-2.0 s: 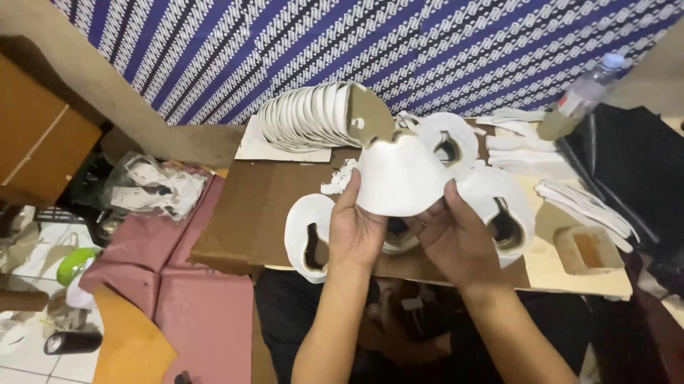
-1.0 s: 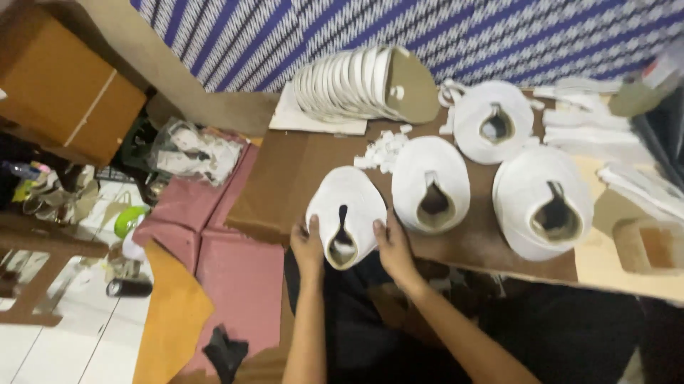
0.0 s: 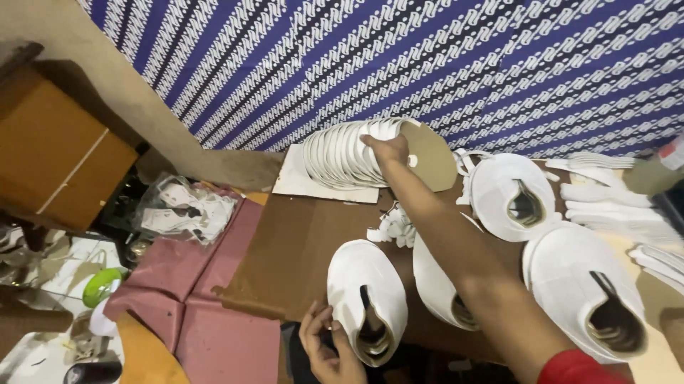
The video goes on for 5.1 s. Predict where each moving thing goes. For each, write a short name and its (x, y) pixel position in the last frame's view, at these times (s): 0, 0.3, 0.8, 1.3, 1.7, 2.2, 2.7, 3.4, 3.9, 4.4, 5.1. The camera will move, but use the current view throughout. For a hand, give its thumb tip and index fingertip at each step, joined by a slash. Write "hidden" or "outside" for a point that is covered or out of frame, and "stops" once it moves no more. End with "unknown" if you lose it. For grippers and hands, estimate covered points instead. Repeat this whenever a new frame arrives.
stack of white shoe uppers: (408, 155) (401, 139) (510, 152) (533, 278) (552, 346) (466, 310) (293, 260) (316, 316) (408, 275) (558, 314) (548, 298)
white shoe upper: hidden hidden hidden hidden hidden (565, 353) (419, 352) (387, 333) (389, 382) stops
white shoe upper: hidden hidden hidden hidden hidden hidden hidden hidden hidden (634, 355) (612, 331)
left hand: (335, 323)/(333, 311) (340, 320)/(346, 310) (501, 276)/(510, 254) (520, 321)/(492, 258) outside/(528, 292) (486, 334)/(450, 269) (277, 293)/(281, 256) (287, 364)/(293, 317) (405, 326)/(400, 274) (550, 339)/(557, 287) (560, 332)/(547, 283)
right hand: (362, 135)/(396, 137) (395, 121)/(425, 112) (548, 190)/(520, 155) outside outside (596, 332)/(607, 291) (445, 364)/(457, 350) (361, 371)/(365, 363) outside (680, 359)/outside (660, 330)/(683, 315)

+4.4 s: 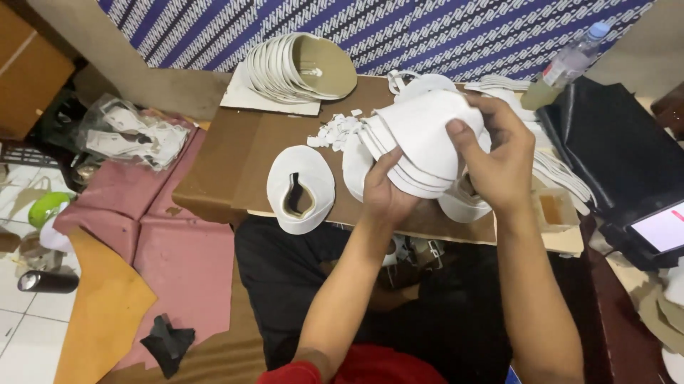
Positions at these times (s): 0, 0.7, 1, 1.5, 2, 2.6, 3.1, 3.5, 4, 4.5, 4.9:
stack of white shoe uppers: (417, 145) (421, 148) (404, 131) (361, 137) (355, 126) (366, 125) (356, 140) (305, 124) (317, 128) (354, 138) (347, 128)
white shoe upper: (433, 130) (439, 140) (420, 122) (378, 114) (435, 49) (422, 94) (422, 94) (422, 94) (422, 94) (422, 94) hidden
white shoe upper: hidden hidden hidden hidden (355, 113) (362, 110) (373, 92) (383, 141) (371, 153) (390, 166) (390, 166)
white shoe upper: hidden hidden hidden hidden hidden hidden hidden (307, 118) (319, 123) (367, 109) (426, 96)
left hand: (399, 145)/(412, 117) (420, 161)/(416, 129) (406, 144)/(397, 110) (360, 136)/(356, 106) (344, 130)/(348, 108) (363, 130)/(357, 108) (343, 132)/(349, 111) (288, 126)/(296, 104) (296, 130)/(308, 108) (332, 123)/(353, 101) (317, 129)/(331, 108)
right hand: (452, 124)/(466, 100) (460, 127)/(477, 120) (442, 116)/(465, 107) (397, 96)/(417, 90) (437, 76)/(446, 64) (418, 54)/(404, 61) (408, 79)/(417, 73) (395, 145)/(405, 137) (370, 196)/(377, 185) (384, 99)/(396, 81) (432, 114)/(439, 104)

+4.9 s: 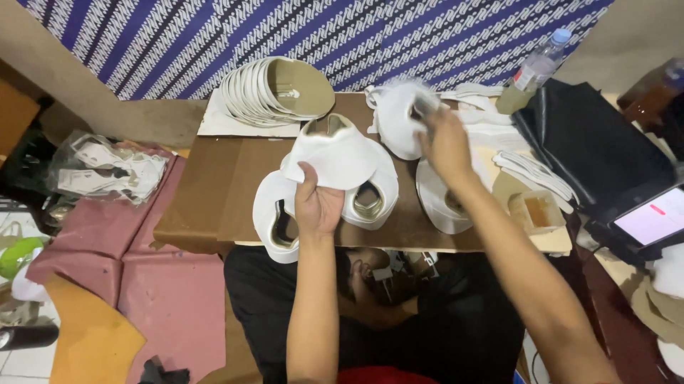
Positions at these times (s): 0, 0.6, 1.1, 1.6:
stack of white shoe uppers: (330, 156) (358, 159) (371, 165) (363, 188)
left hand: (300, 160)/(313, 136) (324, 160)/(340, 137) (342, 169)/(362, 146) (333, 218)/(336, 219)
right hand: (414, 132)/(420, 122) (412, 125)/(400, 150) (413, 151)/(404, 143) (402, 202)/(398, 189)

